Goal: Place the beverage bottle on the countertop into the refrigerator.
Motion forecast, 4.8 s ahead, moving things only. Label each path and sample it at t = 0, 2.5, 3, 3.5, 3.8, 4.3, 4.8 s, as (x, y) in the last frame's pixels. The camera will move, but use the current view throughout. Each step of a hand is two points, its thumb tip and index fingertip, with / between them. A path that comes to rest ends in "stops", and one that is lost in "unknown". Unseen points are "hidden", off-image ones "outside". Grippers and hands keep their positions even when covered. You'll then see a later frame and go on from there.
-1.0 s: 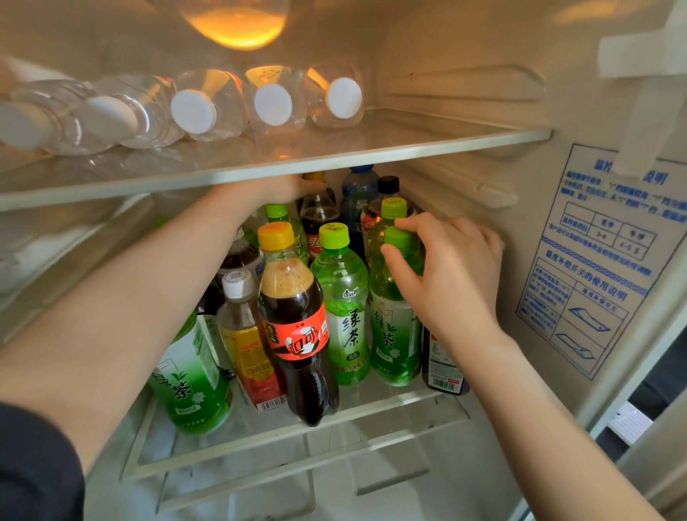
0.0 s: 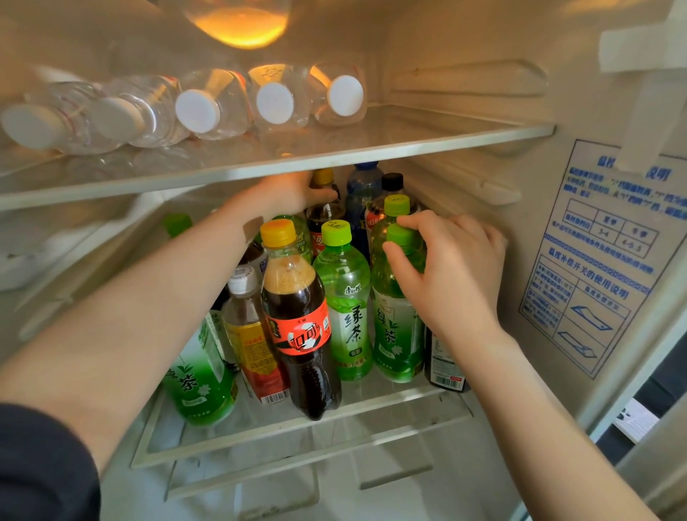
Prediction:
iced green tea bottle with green-yellow label: (297, 242) hidden hidden (272, 257) stops
right hand: (390, 241)/(401, 221) (389, 240)/(400, 222) (388, 240)/(401, 222) (390, 240)/(403, 221) (391, 240)/(403, 220) (391, 239)/(404, 216) (379, 235)/(387, 208)

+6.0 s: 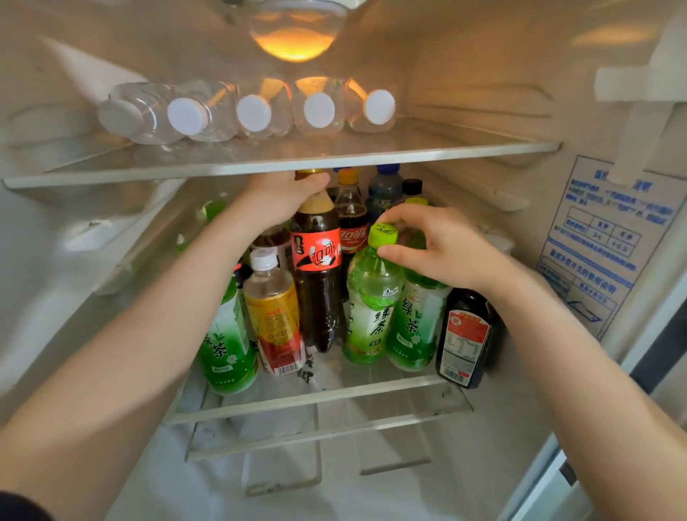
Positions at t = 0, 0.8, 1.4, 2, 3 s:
cola bottle with yellow cap and red label: (318, 258) (334, 256) (351, 252) (355, 251) (353, 243)
left hand: (327, 171)/(322, 172) (343, 192)/(335, 193) (367, 202)/(358, 180) (374, 219)/(369, 197) (317, 188)/(321, 190)
right hand: (376, 252)/(374, 225) (376, 250)/(371, 227) (375, 251)/(370, 230) (374, 251)/(370, 230) (364, 242)/(364, 217)

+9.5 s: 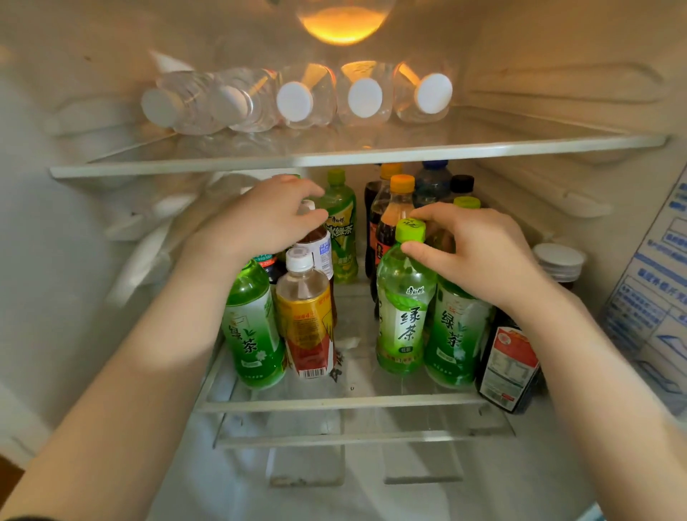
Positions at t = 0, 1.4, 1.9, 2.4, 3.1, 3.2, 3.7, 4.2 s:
green tea bottle with lime cap: (405, 300) (422, 323) (366, 347) (279, 381) (284, 373) (280, 378) (303, 366) (304, 373)
green tea bottle with green cap and white-green label: (460, 320) (460, 320) (460, 320) (460, 320) (460, 320) (460, 320) (453, 321) (468, 347)
dark sauce bottle with white cap: (524, 337) (530, 349) (484, 367) (396, 335) (392, 328) stops
left hand: (324, 206)/(323, 185) (429, 270)/(415, 199) (387, 297)/(378, 213) (326, 322)/(311, 231) (348, 339)/(316, 246) (349, 345)/(310, 245) (349, 322)/(319, 226) (350, 325)/(317, 232)
right hand: (402, 245)/(401, 211) (540, 298)/(559, 256) (475, 311)/(492, 269) (390, 284)/(397, 245) (433, 267)/(435, 237) (465, 258)/(497, 220) (437, 286)/(475, 244) (483, 193)/(477, 176)

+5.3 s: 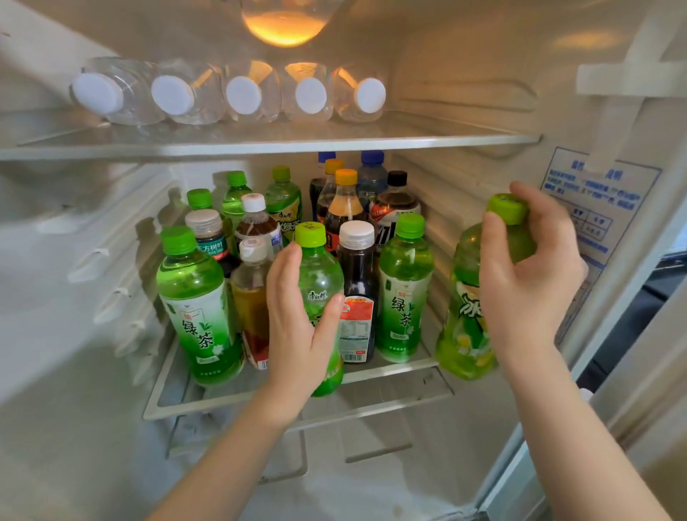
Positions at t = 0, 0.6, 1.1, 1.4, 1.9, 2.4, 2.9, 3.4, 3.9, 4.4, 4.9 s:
green tea bottle with lime cap: (318, 309) (361, 292) (337, 303) stops
iced green tea bottle with green-yellow label: (480, 292) (449, 307) (370, 311) (320, 299) (311, 291) (285, 307) (287, 287) stops
white-capped bottle with yellow-red label: (254, 306) (254, 306) (262, 317) (261, 319) (256, 321) (219, 362) (224, 361) stops
left hand: (335, 290)/(296, 241) (376, 278)/(351, 231) (265, 278)/(266, 250) (258, 276)/(253, 235) (266, 266)/(260, 246) (213, 296)/(208, 265) (224, 283)/(226, 266) (223, 290)/(226, 268) stops
right hand: (496, 214)/(514, 186) (460, 226)/(472, 198) (374, 210)/(376, 182) (320, 197)/(322, 170) (308, 192)/(308, 166) (272, 225)/(275, 207) (282, 222)/(283, 202) (237, 217)/(232, 195) (233, 211)/(229, 196) (231, 207)/(225, 188) (257, 222)/(258, 200)

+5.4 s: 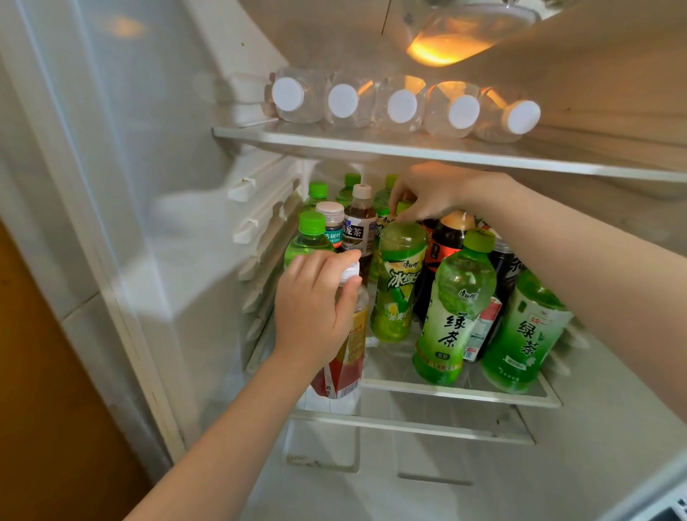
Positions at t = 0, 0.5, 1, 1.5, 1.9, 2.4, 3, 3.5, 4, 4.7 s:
green tea bottle with lime cap: (455, 312) (455, 312) (455, 312) (455, 312) (455, 312) (456, 309) (495, 327) (593, 392) (600, 434) (593, 425)
dark sauce bottle with white cap: (488, 317) (488, 317) (488, 317) (488, 317) (488, 317) (488, 317) (488, 317) (488, 317) (498, 309) (468, 319)
iced green tea bottle with green-yellow label: (398, 276) (393, 250) (393, 245) (393, 243) (410, 239) stops
white-capped bottle with yellow-red label: (342, 336) (347, 331) (357, 323) (361, 325) (362, 322) (384, 333) (402, 319) (443, 336) stops
left hand: (353, 270)/(353, 253) (352, 270)/(354, 254) (358, 264)/(358, 251) (361, 268)/(358, 251) (362, 268)/(366, 242) (378, 278)/(369, 258) (393, 261)/(382, 246) (464, 240)/(446, 225) (525, 250)/(516, 226) (473, 248)/(464, 224)
right hand: (392, 219)/(391, 215) (389, 205)/(387, 200) (390, 201)/(389, 193) (390, 199)/(398, 176) (449, 197)/(443, 179) (466, 256)/(487, 225) (539, 289)/(552, 266) (631, 326)/(637, 296) (639, 370)/(643, 335) (630, 363)/(640, 329)

